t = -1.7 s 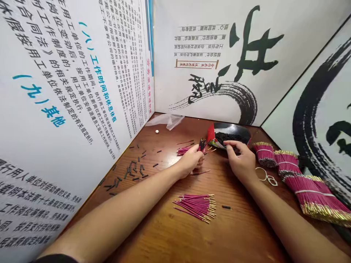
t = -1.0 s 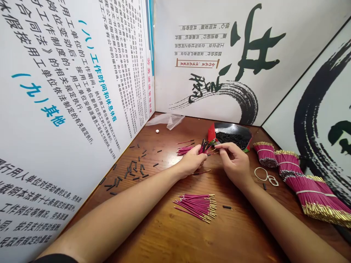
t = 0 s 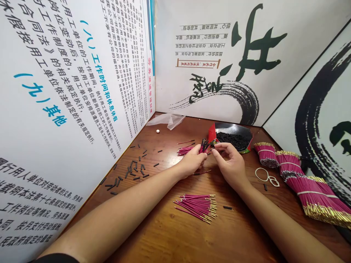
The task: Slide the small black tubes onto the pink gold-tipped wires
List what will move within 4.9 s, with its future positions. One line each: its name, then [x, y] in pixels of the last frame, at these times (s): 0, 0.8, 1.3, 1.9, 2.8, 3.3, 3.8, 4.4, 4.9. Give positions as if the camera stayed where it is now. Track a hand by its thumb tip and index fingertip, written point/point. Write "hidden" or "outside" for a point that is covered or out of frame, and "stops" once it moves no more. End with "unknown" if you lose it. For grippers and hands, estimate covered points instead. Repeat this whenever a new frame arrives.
left hand: [208, 156]/[208, 152] [208, 156]/[209, 152] [208, 157]/[208, 152] [204, 158]/[203, 152] [212, 155]/[207, 154] [213, 154]/[211, 152] [215, 151]/[211, 151] [215, 150]/[207, 152] [210, 154]/[205, 153]
right hand: [213, 150]/[214, 148] [212, 150]/[214, 147] [217, 148]/[217, 145] [220, 150]/[217, 150] [216, 149]/[215, 154] [216, 150]/[213, 154] [215, 153]/[209, 147] [215, 153]/[210, 144] [229, 149]/[227, 148]

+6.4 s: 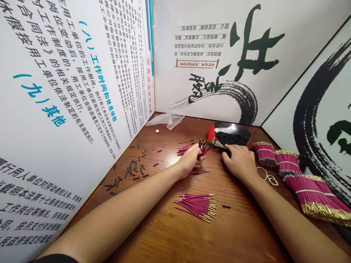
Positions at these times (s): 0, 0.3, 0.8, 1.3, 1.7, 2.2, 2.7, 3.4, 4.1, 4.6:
small black tube: hidden hidden [226, 143] [225, 144] [224, 145] [224, 145] [223, 146] [215, 145] [214, 148] [214, 148]
right hand: [225, 152]/[226, 146] [225, 150]/[226, 145] [228, 148]/[225, 144] [228, 148]/[224, 145] [228, 149]/[224, 146] [227, 149]/[223, 146] [227, 148]/[222, 147] [220, 149]/[213, 145] [220, 150]/[214, 150] [220, 149]/[213, 148]

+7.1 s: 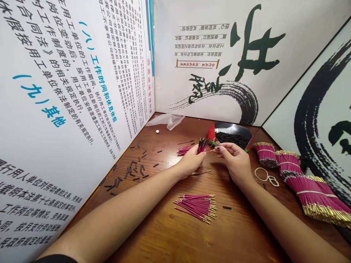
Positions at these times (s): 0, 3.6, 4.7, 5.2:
right hand: [218, 146]/[219, 146] [218, 149]/[216, 146] [215, 154]/[211, 150] [218, 154]/[215, 157]

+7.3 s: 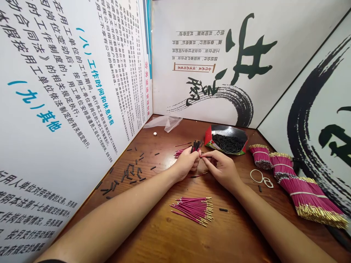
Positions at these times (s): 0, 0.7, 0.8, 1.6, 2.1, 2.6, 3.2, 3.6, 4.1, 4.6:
single pink gold-tipped wire: [201, 156] [203, 157] [203, 157] [204, 156] [205, 156] [207, 155] stops
right hand: [204, 159]/[201, 158] [205, 160]/[203, 161] [206, 159]/[204, 159] [208, 157]/[206, 158] [209, 157]/[207, 158] [215, 155]/[212, 157] [215, 154]/[215, 161] [219, 153]/[217, 160] [217, 152]/[215, 159] [214, 152]/[213, 158]

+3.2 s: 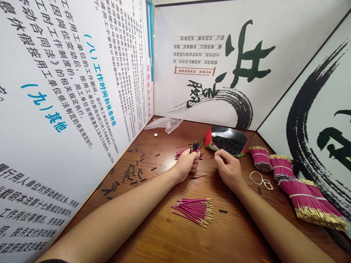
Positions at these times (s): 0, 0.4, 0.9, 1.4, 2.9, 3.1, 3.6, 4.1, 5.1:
single pink gold-tipped wire: [209, 157] [210, 157] [209, 157] [209, 156] [208, 154] [208, 154] [208, 154] [205, 152] [204, 152]
left hand: [200, 157]/[197, 156] [200, 158]/[196, 156] [201, 159]/[200, 156] [204, 161]/[203, 158] [209, 153]/[205, 156] [209, 153]/[204, 156] [209, 153]/[204, 156] [209, 153]/[200, 155] [206, 151]/[199, 153]
right hand: [215, 156]/[215, 162] [219, 154]/[217, 162] [217, 153]/[215, 160] [214, 154]/[213, 159] [215, 150]/[212, 150] [214, 151]/[211, 150] [215, 150]/[212, 150] [210, 153]/[207, 152] [210, 155]/[206, 151]

